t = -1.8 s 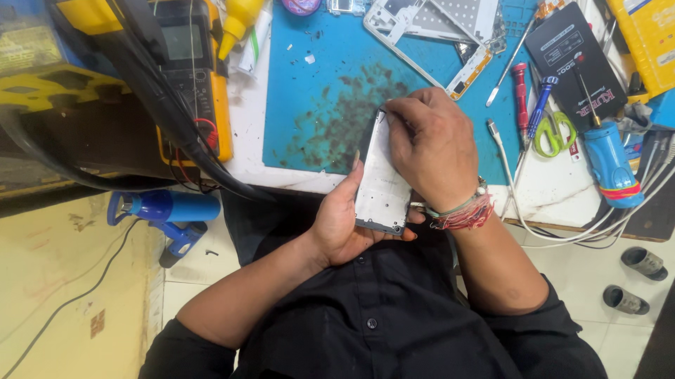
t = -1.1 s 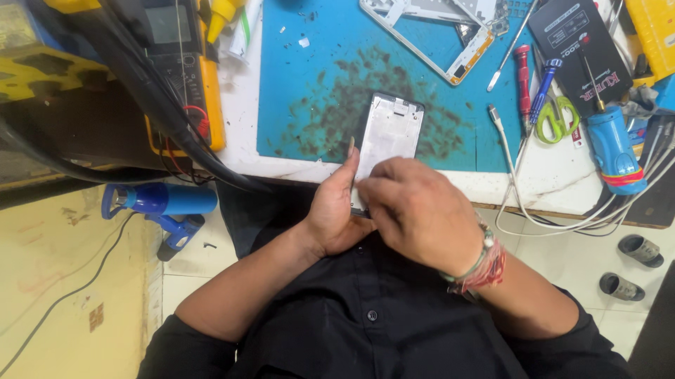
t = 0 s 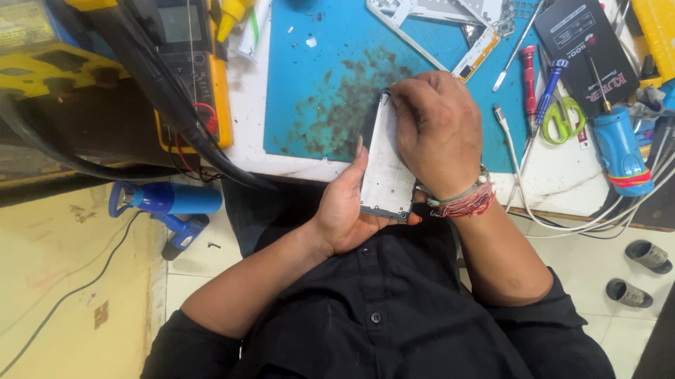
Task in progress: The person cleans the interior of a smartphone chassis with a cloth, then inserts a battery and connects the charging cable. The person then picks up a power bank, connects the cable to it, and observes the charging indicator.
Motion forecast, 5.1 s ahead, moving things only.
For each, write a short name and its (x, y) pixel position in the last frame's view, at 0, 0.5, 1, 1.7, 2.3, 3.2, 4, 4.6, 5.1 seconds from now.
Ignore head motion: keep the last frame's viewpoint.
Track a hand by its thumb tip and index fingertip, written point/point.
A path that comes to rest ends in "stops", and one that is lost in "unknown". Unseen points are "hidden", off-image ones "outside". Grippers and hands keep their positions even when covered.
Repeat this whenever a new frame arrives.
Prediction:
smartphone chassis: (386, 163) (390, 157) (391, 155) (386, 154) (387, 155) (381, 162) (386, 140) (379, 157) (385, 134)
pink utility knife: hidden hidden hidden hidden hidden (477, 107) (451, 188) hidden hidden
left hand: (359, 146)/(411, 155) (354, 144)/(411, 150) (355, 145)/(412, 150) (349, 143)/(408, 148) (350, 144)/(408, 149) (351, 144)/(404, 150) (348, 141)/(404, 145) stops
right hand: (397, 98)/(396, 91) (428, 113)/(420, 106) (442, 109)/(429, 102) (446, 106)/(438, 106) (430, 105)/(425, 106) (389, 118)/(375, 104) (377, 228)/(355, 203) (388, 97)/(385, 90) (377, 205)/(360, 187)

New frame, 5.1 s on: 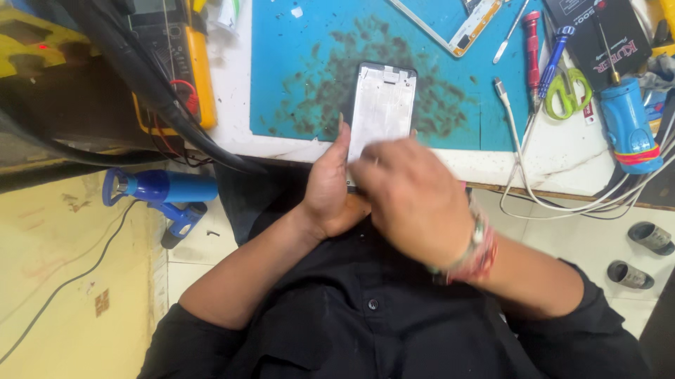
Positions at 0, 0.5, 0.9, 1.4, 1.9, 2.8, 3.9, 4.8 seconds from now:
smartphone chassis: (382, 114) (350, 96) (304, 33) (294, 74) (353, 96) (394, 141) (354, 57) (367, 99)
pink utility knife: hidden (444, 122) (446, 108) (500, 118) stops
left hand: (339, 123)/(398, 125) (313, 124)/(379, 109) (319, 88)/(312, 25) (262, 105)/(329, 65) (311, 127)/(384, 105) (345, 148)/(420, 141) (306, 82)/(382, 67) (379, 178)/(361, 126)
right hand: (374, 188)/(355, 169) (445, 131)/(448, 124) (451, 119)/(450, 111) (388, 156)/(410, 124) (361, 168)/(435, 85) (484, 34)/(459, 65) (347, 273)/(346, 163) (373, 176)/(422, 53)

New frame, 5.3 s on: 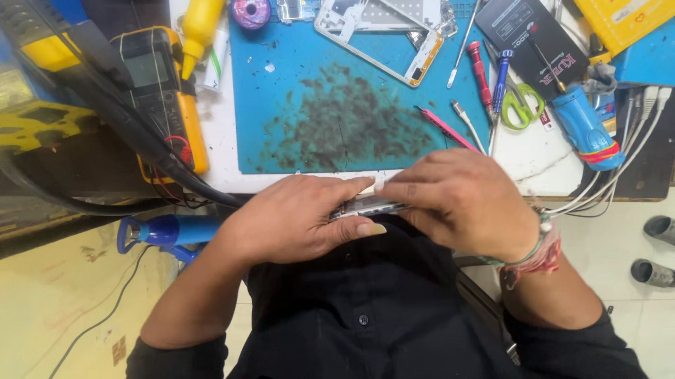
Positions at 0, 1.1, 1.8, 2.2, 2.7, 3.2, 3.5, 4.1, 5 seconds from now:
smartphone chassis: (367, 206) (372, 214) (311, 159) (291, 144) (285, 145) (277, 143) (276, 142) (280, 143) (340, 177)
black Kuber replacement screen: (530, 44) (530, 44) (570, 22) (455, 150) (363, 218) (363, 226) (364, 226) (360, 224) (345, 203)
left hand: (372, 227)/(373, 177) (265, 188)/(383, 156) (246, 124)/(317, 103) (225, 122)/(297, 91) (223, 139)/(298, 103) (215, 137)/(290, 103) (216, 139)/(291, 106) (224, 138)/(297, 106) (324, 135)/(392, 142)
right hand: (405, 211)/(385, 188) (509, 108)/(491, 98) (597, 59)/(613, 37) (523, 198)/(530, 186) (412, 271)/(406, 258) (423, 287)/(402, 270) (422, 287)/(400, 269) (412, 281)/(392, 268) (339, 183)/(330, 136)

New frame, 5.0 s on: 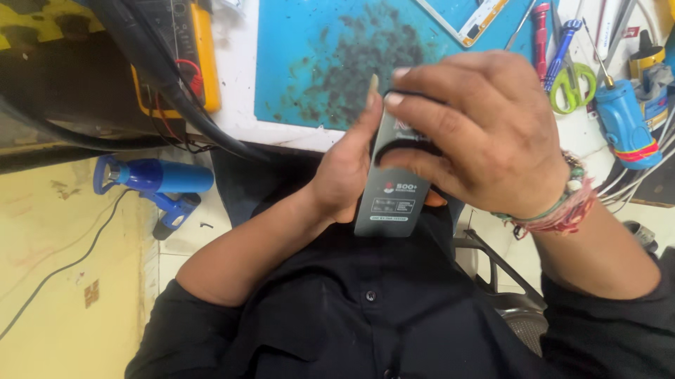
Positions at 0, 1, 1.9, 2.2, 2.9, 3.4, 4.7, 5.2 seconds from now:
smartphone chassis: (373, 147) hidden hidden (315, 110) (335, 131) (335, 130) (338, 132) (337, 139)
black Kuber replacement screen: (397, 179) (354, 115) (379, 111) hidden hidden hidden hidden hidden
left hand: (365, 96)/(439, 116) (355, 88)/(381, 64) (345, 97)/(356, 74) (329, 87)/(330, 35) (332, 99)/(374, 66) (333, 100)/(372, 67) (330, 105)/(377, 71) (335, 100)/(372, 71)
right hand: (387, 155)/(397, 97) (409, 185)/(388, 201) (410, 176)/(402, 161) (378, 184)/(392, 149) (373, 199)/(386, 182) (378, 197)/(382, 187) (366, 215)/(402, 172) (371, 206)/(384, 181)

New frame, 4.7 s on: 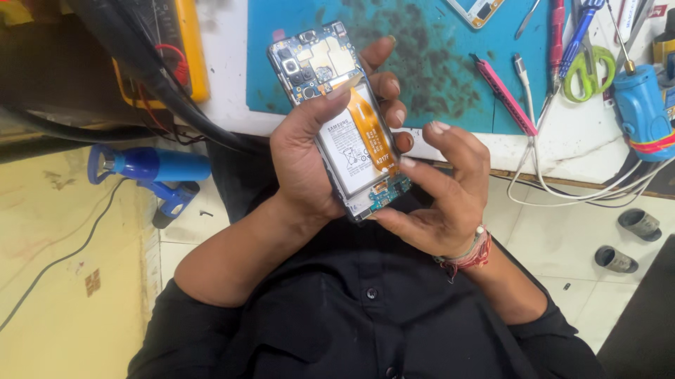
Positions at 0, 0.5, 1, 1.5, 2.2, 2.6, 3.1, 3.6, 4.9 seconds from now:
smartphone chassis: (341, 122) (340, 128) (334, 128) (333, 124) (350, 125) (353, 131) (370, 143) (374, 145) (395, 147)
left hand: (333, 93)/(383, 55) (338, 87)/(378, 55) (337, 88)/(354, 54) (337, 90)/(369, 51) (343, 138)/(397, 70) (344, 159)/(410, 74) (379, 158)/(408, 94) (386, 141)/(407, 112) (408, 168)/(415, 159)
right hand: (370, 209)/(408, 164) (375, 199)/(389, 173) (380, 188)/(380, 171) (383, 193)/(391, 171) (372, 196)/(380, 195) (418, 204)/(439, 150) (384, 207)/(373, 189) (383, 203)/(378, 188) (404, 153)/(421, 146)

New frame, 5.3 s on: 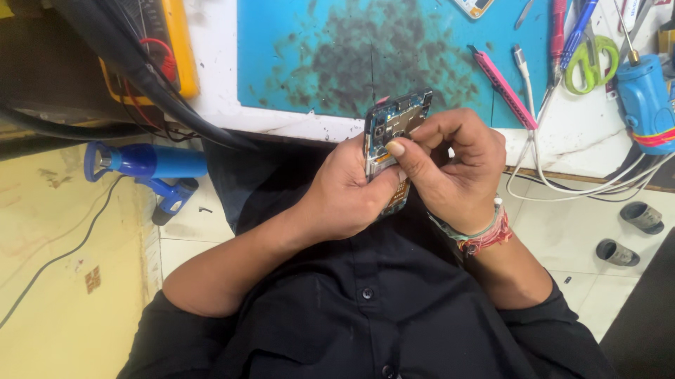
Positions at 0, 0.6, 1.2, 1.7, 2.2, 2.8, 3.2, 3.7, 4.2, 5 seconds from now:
smartphone chassis: (392, 142) (324, 94) (361, 69) (409, 125) (326, 43) (348, 84) (352, 91) (352, 93) (352, 91) (348, 100)
black Kuber replacement screen: hidden hidden (357, 90) (407, 134) (355, 64) (349, 96) (353, 99) (351, 101) (351, 100) (349, 106)
white charging cable: (528, 88) (528, 88) (528, 88) (528, 88) (510, 100) (486, 115) (480, 112) (474, 114) (474, 114) (464, 112)
left hand: (405, 166)/(410, 166) (334, 91)/(339, 43) (400, 139)/(415, 107) (343, 112)/(352, 96) (302, 72)/(301, 60) (305, 86)/(300, 67) (310, 90)/(303, 75) stops
right hand: (396, 141)/(420, 136) (367, 188)/(394, 136) (427, 143)/(436, 119) (491, 142)/(503, 129) (536, 50)/(545, 48) (509, 119)/(517, 103) (508, 116)/(514, 102) (502, 126)/(502, 113) (500, 127)/(503, 113) (494, 130)/(496, 114)

